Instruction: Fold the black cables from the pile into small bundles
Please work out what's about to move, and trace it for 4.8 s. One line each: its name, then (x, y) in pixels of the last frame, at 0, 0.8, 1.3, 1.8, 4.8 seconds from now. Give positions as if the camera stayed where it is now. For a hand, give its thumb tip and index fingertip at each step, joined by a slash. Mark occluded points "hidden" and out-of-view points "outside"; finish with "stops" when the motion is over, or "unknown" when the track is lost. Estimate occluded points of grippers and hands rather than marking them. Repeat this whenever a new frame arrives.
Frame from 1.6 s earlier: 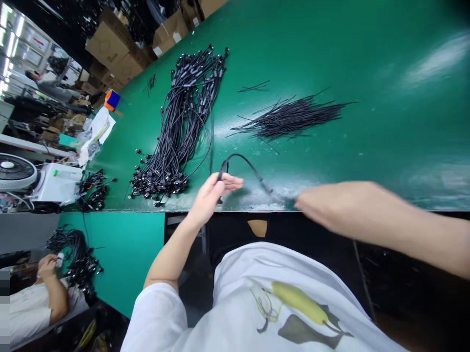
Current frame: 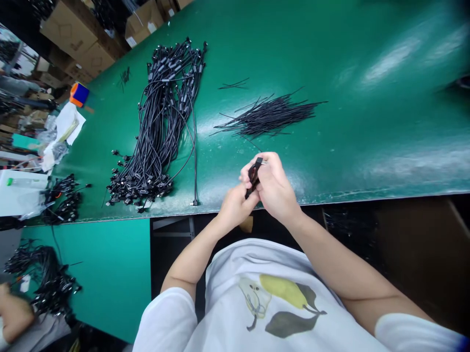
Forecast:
black cable with connectors: (253, 177) (262, 177) (244, 176) (255, 172) (237, 178)
left hand: (258, 191)/(255, 194) (264, 193)/(262, 206) (248, 183)/(250, 193) (256, 178)/(254, 182) (239, 197)/(242, 194)
right hand: (259, 162)/(253, 165) (256, 155)/(250, 175) (287, 132)/(290, 132) (285, 138)/(287, 138) unknown

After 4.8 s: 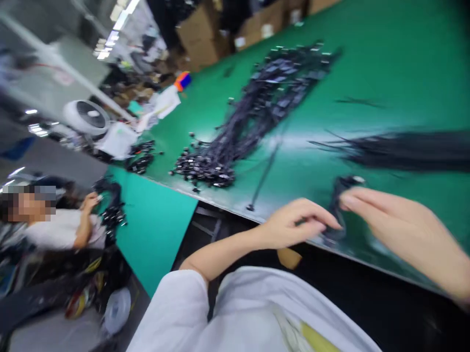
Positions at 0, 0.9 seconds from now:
black cable with connectors: (338, 205) (362, 203)
left hand: (330, 227)/(333, 225) (346, 217)/(352, 201)

